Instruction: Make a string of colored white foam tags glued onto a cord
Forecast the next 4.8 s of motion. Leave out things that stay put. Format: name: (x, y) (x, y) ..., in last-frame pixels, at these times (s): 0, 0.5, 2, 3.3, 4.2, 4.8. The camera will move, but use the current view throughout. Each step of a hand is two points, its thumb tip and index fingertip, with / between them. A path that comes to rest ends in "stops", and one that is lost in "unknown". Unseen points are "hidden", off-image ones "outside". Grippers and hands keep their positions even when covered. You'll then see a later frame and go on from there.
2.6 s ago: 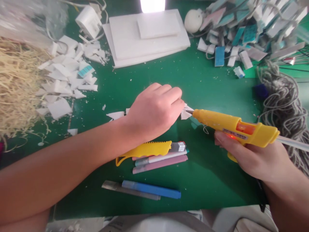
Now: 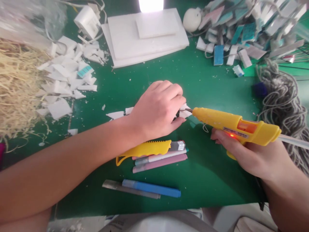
yellow hot glue gun: (237, 126) (238, 126) (233, 126) (241, 122) (257, 123) (229, 126)
cord with white foam tags: (182, 112) (183, 111) (183, 113) (184, 113) (178, 110) (174, 112)
left hand: (183, 114)/(180, 108) (182, 114)/(180, 107) (185, 115)/(180, 111) (185, 114)/(181, 111) (179, 114)/(178, 104) (172, 118)/(180, 105)
right hand: (211, 132)/(219, 145) (212, 131)/(222, 145) (211, 133)/(217, 143) (216, 130)/(219, 141) (225, 130)/(230, 142) (204, 133)/(204, 137)

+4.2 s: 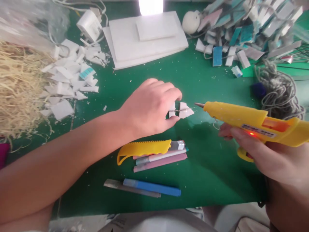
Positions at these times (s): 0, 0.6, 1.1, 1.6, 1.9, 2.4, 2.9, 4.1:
yellow hot glue gun: (255, 122) (228, 126) (222, 127) (222, 129) (223, 128) (224, 128) (219, 127) (222, 128)
cord with white foam tags: (178, 110) (174, 113) stops
left hand: (178, 114)/(178, 104) (172, 118)/(179, 105) (166, 108)/(164, 113) stops
right hand: (223, 129)/(229, 141) (203, 132)/(203, 137) (200, 133)/(206, 143) (199, 134)/(208, 147) (199, 133)/(204, 144) (200, 133)/(209, 146) (199, 131)/(208, 146) (200, 132)/(211, 147)

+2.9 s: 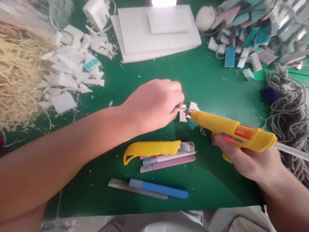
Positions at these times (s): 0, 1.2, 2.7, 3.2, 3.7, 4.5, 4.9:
yellow hot glue gun: (234, 131) (236, 132) (232, 130) (237, 130) (235, 131) (239, 127) (234, 122)
cord with white foam tags: (183, 113) (183, 114) (183, 114) (183, 115) (183, 115) (157, 111) (157, 111)
left hand: (175, 104)/(173, 113) (177, 106)/(174, 114) (182, 117)/(196, 101) (181, 115)/(193, 102) (181, 115)/(194, 102) (151, 115)/(164, 92) (146, 120)/(153, 110)
right hand: (213, 133)/(219, 149) (212, 135)/(222, 150) (210, 134)/(218, 147) (212, 133)/(221, 150) (210, 133)/(217, 147) (210, 133)/(201, 135) (212, 128)/(204, 132)

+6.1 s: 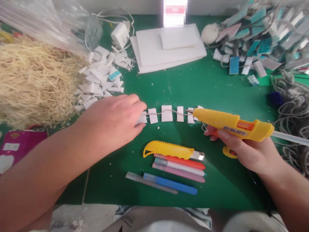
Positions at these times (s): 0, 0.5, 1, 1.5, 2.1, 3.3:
yellow hot glue gun: (234, 125) (230, 127) (229, 125) (227, 126) (228, 129) (226, 129)
cord with white foam tags: (167, 113) (167, 114) (166, 114) (166, 114) (180, 114) (179, 115)
left hand: (138, 121)/(136, 119) (141, 114)/(141, 115) (139, 111)/(136, 118) (155, 114)/(158, 107) (176, 122)/(176, 110) (177, 122)/(179, 109)
right hand: (215, 131)/(207, 133) (215, 132)/(206, 137) (213, 131)/(205, 136) (212, 131)/(204, 137) (206, 134)/(209, 140) (207, 136)/(214, 143)

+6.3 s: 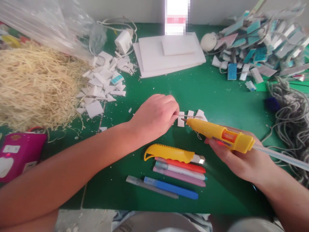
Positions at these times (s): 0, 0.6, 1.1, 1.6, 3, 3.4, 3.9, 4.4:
cord with white foam tags: (181, 118) (180, 118) (180, 118) (180, 118) (180, 120) (180, 120) (180, 120) (174, 117)
left hand: (174, 113)/(172, 119) (173, 113)/(172, 119) (174, 113)/(172, 119) (175, 114)/(172, 120) (178, 122)/(191, 107) (177, 123)/(189, 108) (176, 122)/(189, 108) (170, 115)/(188, 101)
right hand: (204, 135)/(222, 153) (206, 136)/(220, 154) (207, 136)/(220, 154) (206, 136)/(219, 154) (205, 138)/(213, 151) (207, 139)/(212, 151) unknown

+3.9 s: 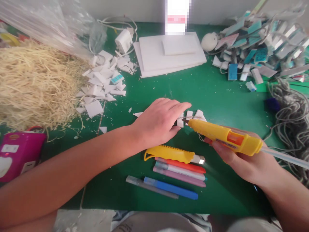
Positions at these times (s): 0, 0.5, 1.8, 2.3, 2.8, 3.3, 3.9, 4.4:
yellow hot glue gun: (223, 137) (221, 141) (216, 149) (216, 149) (213, 152) stops
cord with white foam tags: (181, 120) (174, 117) (174, 121) (174, 121) (172, 122) (172, 124) (172, 124) (172, 120)
left hand: (176, 123)/(189, 108) (171, 115)/(189, 101) (197, 114)/(204, 110) (185, 112)/(201, 112) (184, 122)/(208, 110) (184, 124)/(209, 110) (184, 121)/(199, 113) unknown

